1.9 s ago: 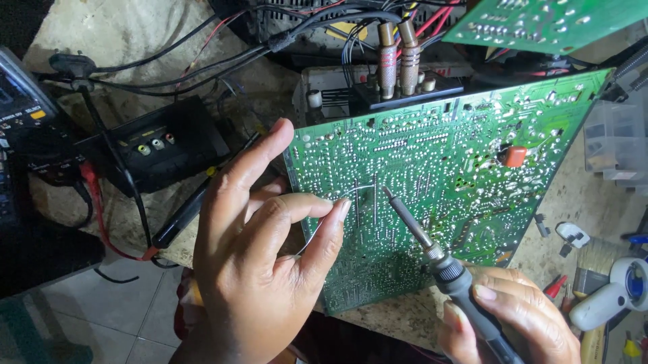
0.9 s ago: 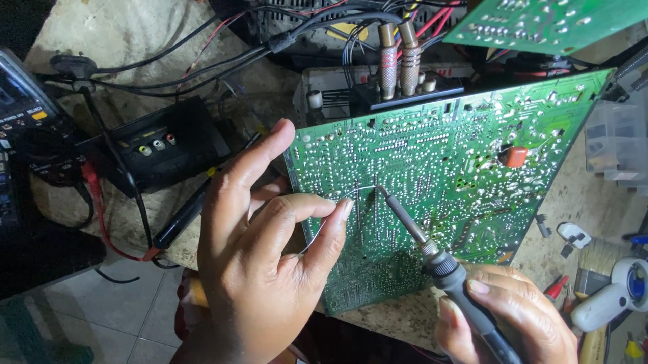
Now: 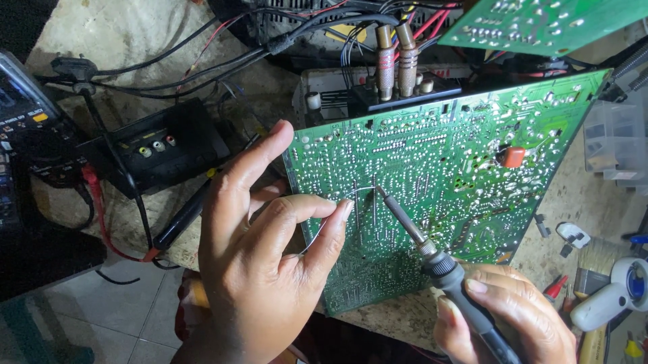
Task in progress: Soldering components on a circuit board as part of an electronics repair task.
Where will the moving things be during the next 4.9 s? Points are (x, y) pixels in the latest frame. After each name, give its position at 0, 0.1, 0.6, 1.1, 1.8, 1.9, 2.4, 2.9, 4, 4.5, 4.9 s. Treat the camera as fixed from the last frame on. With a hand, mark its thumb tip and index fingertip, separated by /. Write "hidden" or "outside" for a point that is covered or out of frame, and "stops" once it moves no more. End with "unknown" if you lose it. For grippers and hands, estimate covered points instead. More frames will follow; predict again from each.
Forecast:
grey soldering iron: (453, 284) (452, 284) (451, 284) (453, 284) (455, 286) (470, 302) (562, 297) outside (606, 271) (533, 262) (526, 263)
thin solder wire: (338, 203) (339, 204) (338, 202) (338, 201) (336, 201) (333, 202) (209, 232) (190, 343) (282, 281) (313, 244) (316, 246)
left hand: (344, 199)/(333, 209) (344, 199)/(334, 210) (343, 198)/(333, 208) (343, 196)/(333, 206) (341, 197)/(328, 211) (343, 200)/(325, 208) (218, 224)/(213, 227) (170, 361)/(197, 362) (296, 272)/(289, 265) (316, 244)/(306, 238) (322, 248)/(313, 240)
right hand: (446, 302)/(475, 281) (445, 304)/(474, 280) (445, 303)/(477, 282) (446, 302)/(476, 281) (448, 303)/(481, 284) (461, 322)/(494, 305) (572, 332)/(554, 269) outside (629, 310)/(610, 246) (522, 271)/(529, 239) (515, 273)/(520, 239)

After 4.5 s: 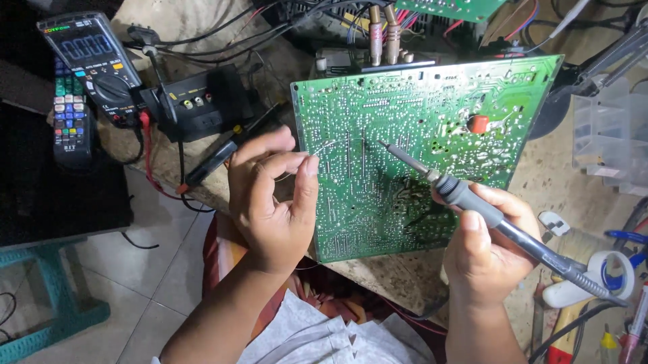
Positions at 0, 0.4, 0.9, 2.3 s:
grey soldering iron: (481, 207) (476, 208) (519, 200) (474, 210)
left hand: (308, 159)/(301, 156) (312, 162)/(307, 160) (312, 168)/(308, 170) (313, 161)/(307, 164)
right hand: (470, 211)/(482, 191) (464, 213)/(475, 191) (503, 205)/(522, 180) (466, 215)/(482, 198)

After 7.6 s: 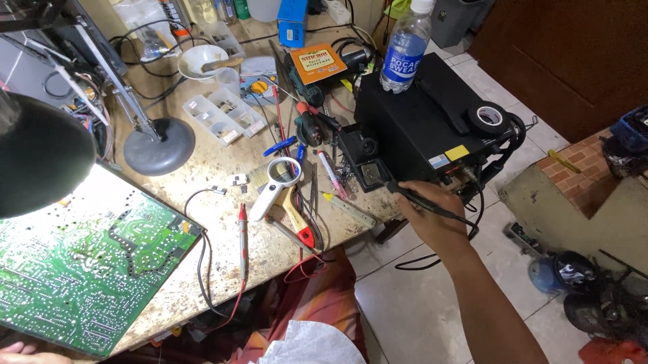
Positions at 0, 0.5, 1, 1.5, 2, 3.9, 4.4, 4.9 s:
grey soldering iron: (420, 201) (459, 214) (429, 189) (422, 186) (418, 198) hidden hidden (310, 203)
thin solder wire: hidden hidden hidden hidden outside outside (5, 344) (15, 340)
right hand: (395, 198)/(400, 185) (429, 204)/(426, 195) (410, 187)/(412, 190) (405, 186)/(408, 184) (415, 198)/(406, 190) unknown

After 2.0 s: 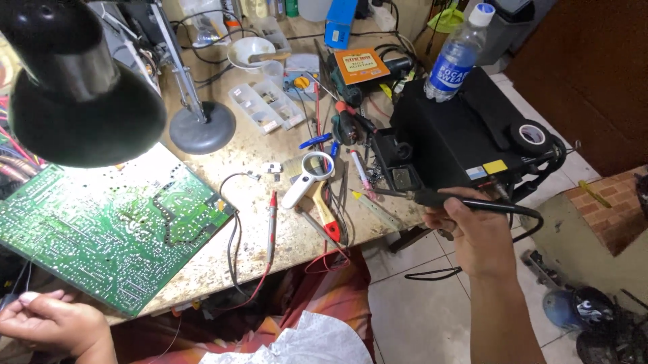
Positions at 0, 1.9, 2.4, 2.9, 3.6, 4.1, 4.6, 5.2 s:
grey soldering iron: (454, 202) hidden hidden (348, 194) (346, 215) (270, 294) (317, 292) (181, 178)
thin solder wire: (27, 286) (18, 299) (47, 290) (55, 288) (27, 299) (43, 289) (46, 280) outside
left hand: (24, 301)/(24, 302) (18, 302)/(16, 307) (42, 294)/(43, 298) (51, 289)/(52, 292) (25, 303)/(22, 307) (39, 297)/(37, 301) (38, 291)/(39, 293) outside

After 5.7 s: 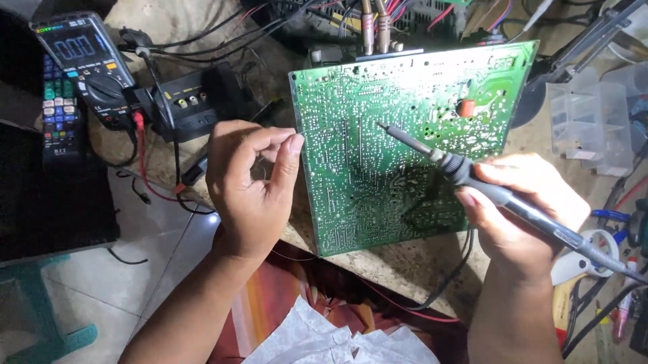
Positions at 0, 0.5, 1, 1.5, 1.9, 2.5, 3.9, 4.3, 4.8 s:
grey soldering iron: (490, 189) (460, 198) (449, 206) (446, 204) (447, 204) (445, 203) (455, 206) (449, 207) (446, 205)
thin solder wire: (294, 138) (312, 146) (321, 141) (321, 137) (322, 137) (322, 136) (318, 148) (330, 145) (337, 130)
left hand: (291, 137)/(289, 136) (317, 147)/(309, 147) (322, 142)/(314, 141) (323, 138)/(316, 140) (324, 137)/(317, 140) (324, 137)/(319, 138) (329, 150)/(311, 145) (335, 151)/(322, 151) (339, 147)/(327, 146)
right hand: (463, 185)/(484, 167) (440, 197)/(459, 182) (431, 205)/(451, 193) (429, 203)/(450, 192) (430, 204)/(450, 191) (428, 203)/(449, 190) (437, 205)/(461, 190) (431, 206)/(451, 192) (428, 207)/(450, 192)

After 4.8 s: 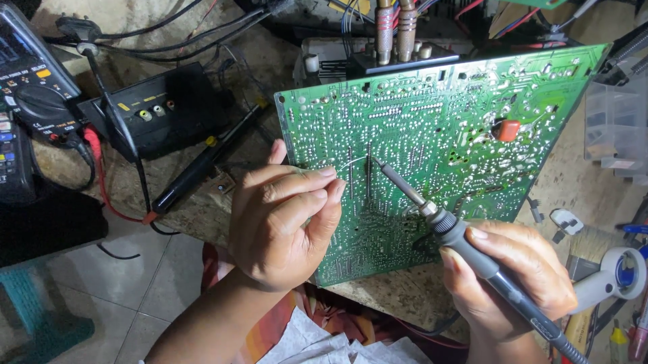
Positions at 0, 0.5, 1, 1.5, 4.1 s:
grey soldering iron: (470, 252) (469, 254) (469, 254) (467, 253) (490, 258)
left hand: (339, 192)/(324, 197) (341, 189)/(325, 193) (341, 189)/(325, 193) (343, 187)/(326, 192) (286, 341)/(327, 309)
right hand: (448, 252)/(475, 234) (447, 253)/(473, 235) (446, 251)/(472, 234) (446, 253)/(472, 234) (469, 260)/(500, 243)

